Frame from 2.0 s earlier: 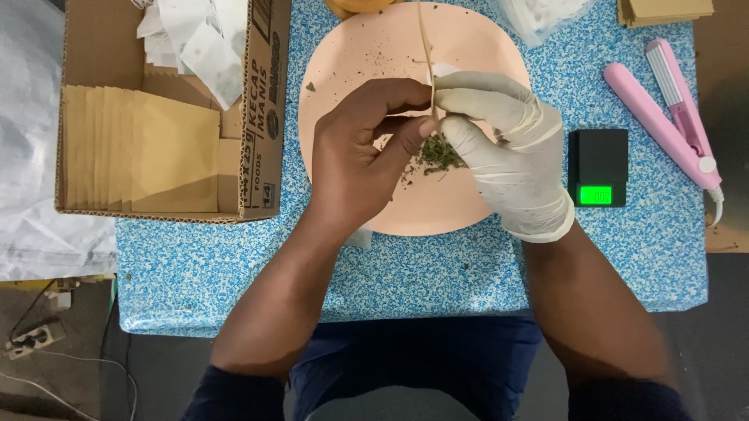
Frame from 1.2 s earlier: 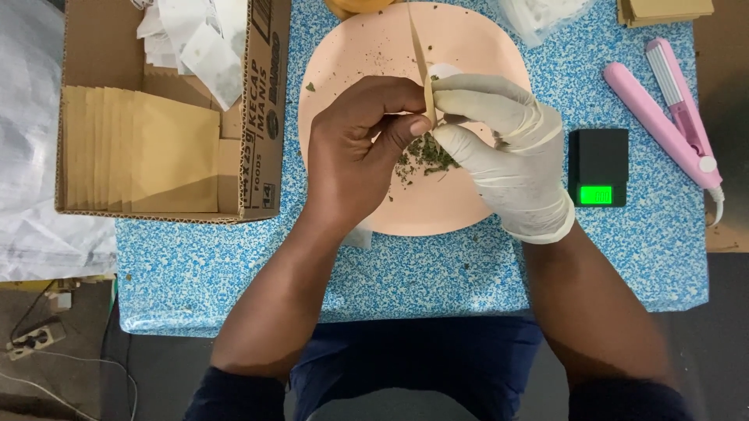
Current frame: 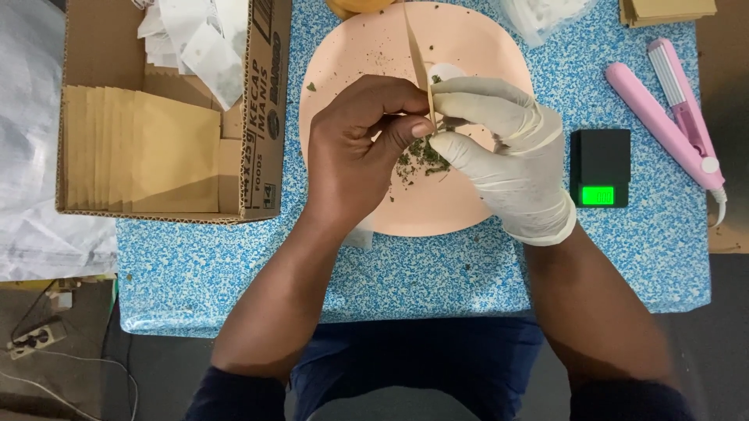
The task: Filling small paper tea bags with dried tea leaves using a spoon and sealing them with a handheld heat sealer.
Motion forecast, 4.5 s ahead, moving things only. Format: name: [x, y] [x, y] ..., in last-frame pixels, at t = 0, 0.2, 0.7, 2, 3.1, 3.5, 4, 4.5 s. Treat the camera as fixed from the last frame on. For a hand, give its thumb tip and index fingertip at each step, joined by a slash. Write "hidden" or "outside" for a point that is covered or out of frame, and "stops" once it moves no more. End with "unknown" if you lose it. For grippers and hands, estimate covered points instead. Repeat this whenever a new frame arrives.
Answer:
brown kraft paper pouch: [421, 68] [420, 68] [421, 67] [412, 69] [413, 69] [414, 71] [413, 72] [404, 78]
left hand: [427, 118]/[428, 107] [428, 118]/[428, 105] [433, 122]/[425, 106] [427, 116]/[428, 102] [430, 119]/[425, 104] [430, 117]/[425, 107] [425, 118]/[428, 111] [426, 124]/[417, 128]
right hand: [426, 131]/[430, 108] [427, 133]/[431, 107] [427, 131]/[431, 103] [438, 132]/[431, 97] [429, 132]/[429, 101] [428, 132]/[430, 99] [429, 132]/[434, 102] [446, 123]/[436, 105]

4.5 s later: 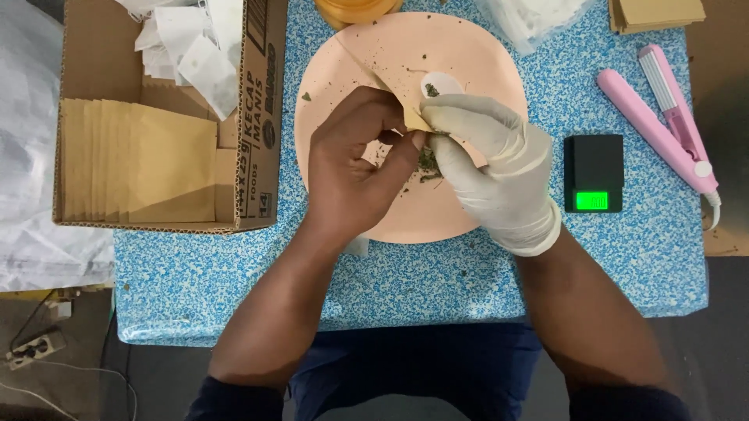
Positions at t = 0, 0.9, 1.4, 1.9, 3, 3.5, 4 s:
brown kraft paper pouch: [396, 89] [380, 88] [400, 83] [398, 93] [386, 125] [380, 124] [403, 132]
left hand: [418, 134]/[410, 138] [396, 120]/[390, 132] [418, 122]/[415, 125] [363, 99]/[378, 59] [358, 90]/[313, 37] [353, 92]/[339, 33] [358, 90]/[355, 39]
right hand: [438, 133]/[428, 115] [427, 126]/[413, 112] [433, 117]/[429, 102] [473, 119]/[461, 128] [439, 142]/[438, 138] [413, 143]/[410, 139] [427, 138]/[467, 70]

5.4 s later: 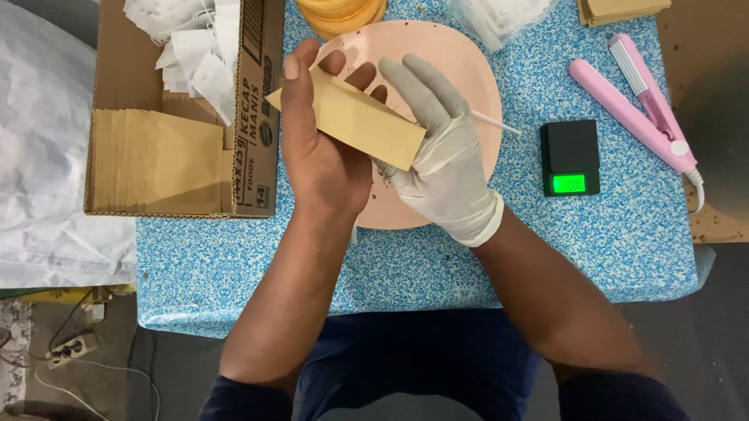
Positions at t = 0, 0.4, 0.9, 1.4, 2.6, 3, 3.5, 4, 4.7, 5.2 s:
brown kraft paper pouch: [353, 118] [361, 119] [365, 115] [359, 112] [349, 124] [350, 134] [365, 139] [362, 111] [373, 104] [372, 114]
left hand: [290, 68]/[313, 48] [306, 75]/[311, 52] [286, 75]/[316, 66] [264, 53]/[287, 47] [352, 160]/[371, 95] [346, 168]/[377, 115] [358, 174]/[394, 101] [310, 117]/[360, 82] [307, 95]/[355, 62] [302, 96]/[345, 73]
right hand: [371, 141]/[392, 69] [369, 133]/[413, 52] [385, 124]/[400, 65] [382, 128]/[397, 73] [379, 133]/[373, 123] [373, 144]/[358, 134] [374, 145]/[363, 139] [377, 137]/[370, 111] [384, 133]/[380, 96] [385, 135]/[374, 108]

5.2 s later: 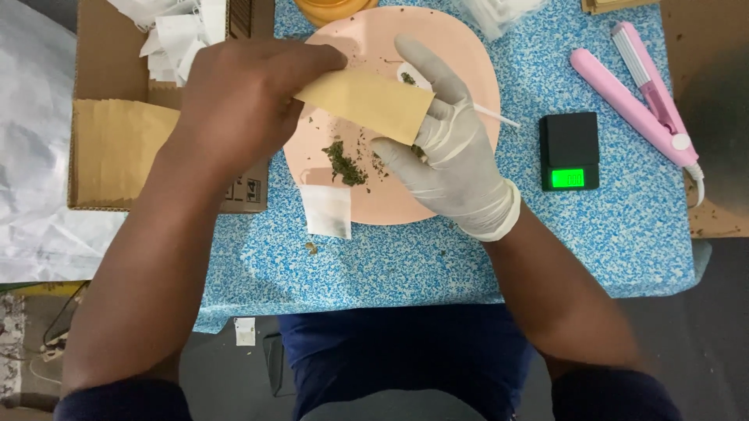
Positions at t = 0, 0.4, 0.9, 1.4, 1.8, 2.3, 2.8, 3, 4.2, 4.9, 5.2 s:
brown kraft paper pouch: [363, 103] [357, 116] [365, 121] [366, 138] [364, 147] [342, 132] [303, 99] [312, 100] [297, 94] [279, 85] [287, 87]
left hand: [289, 83]/[335, 59] [327, 137]/[359, 69] [327, 154]/[376, 70] [346, 172]/[383, 99] [364, 178]/[389, 123] [346, 165]/[365, 106] [318, 124]/[306, 47] [325, 121]/[309, 45] [310, 126]/[276, 42] [302, 109]/[252, 39] [307, 106]/[261, 38]
right hand: [377, 126]/[365, 97] [359, 135]/[350, 118] [363, 145]/[383, 76] [374, 141]/[366, 143] [373, 151]/[369, 156] [366, 145]/[360, 147] [382, 121]/[372, 96] [368, 131]/[359, 106] [329, 160]/[322, 157] [322, 193]/[305, 181] [324, 187]/[312, 190]

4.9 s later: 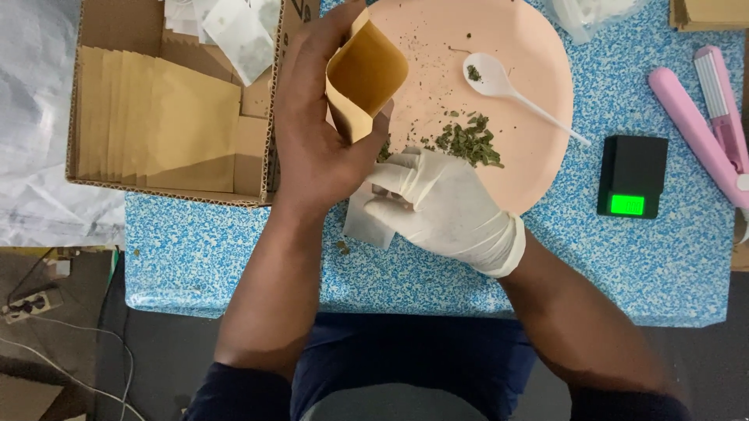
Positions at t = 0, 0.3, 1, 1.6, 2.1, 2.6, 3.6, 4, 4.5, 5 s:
brown kraft paper pouch: [365, 75] [372, 79] [392, 89] [410, 105] [420, 126] [415, 130] [426, 144] [433, 153] [427, 145] [439, 160]
white filled tea bag: [370, 219] [381, 217] [446, 134] [488, 121] [488, 115] [485, 100] [468, 92] [464, 85] [475, 82] [474, 83]
left hand: [379, 105]/[353, 16] [384, 101]/[362, 17] [401, 108]/[387, 28] [407, 131]/[408, 46] [430, 151]/[438, 71] [437, 175]/[461, 106] [442, 167]/[458, 100] [447, 171]/[466, 104] [441, 164]/[455, 97] [441, 178]/[469, 115]
right hand: [375, 197]/[358, 182] [383, 193]/[366, 193] [471, 130]/[461, 139] [528, 85]/[509, 102] [527, 88]/[518, 97] [521, 91]/[510, 102] [479, 125]/[489, 98] [485, 120]/[487, 120] [492, 121]/[492, 122] [522, 107]/[516, 91]

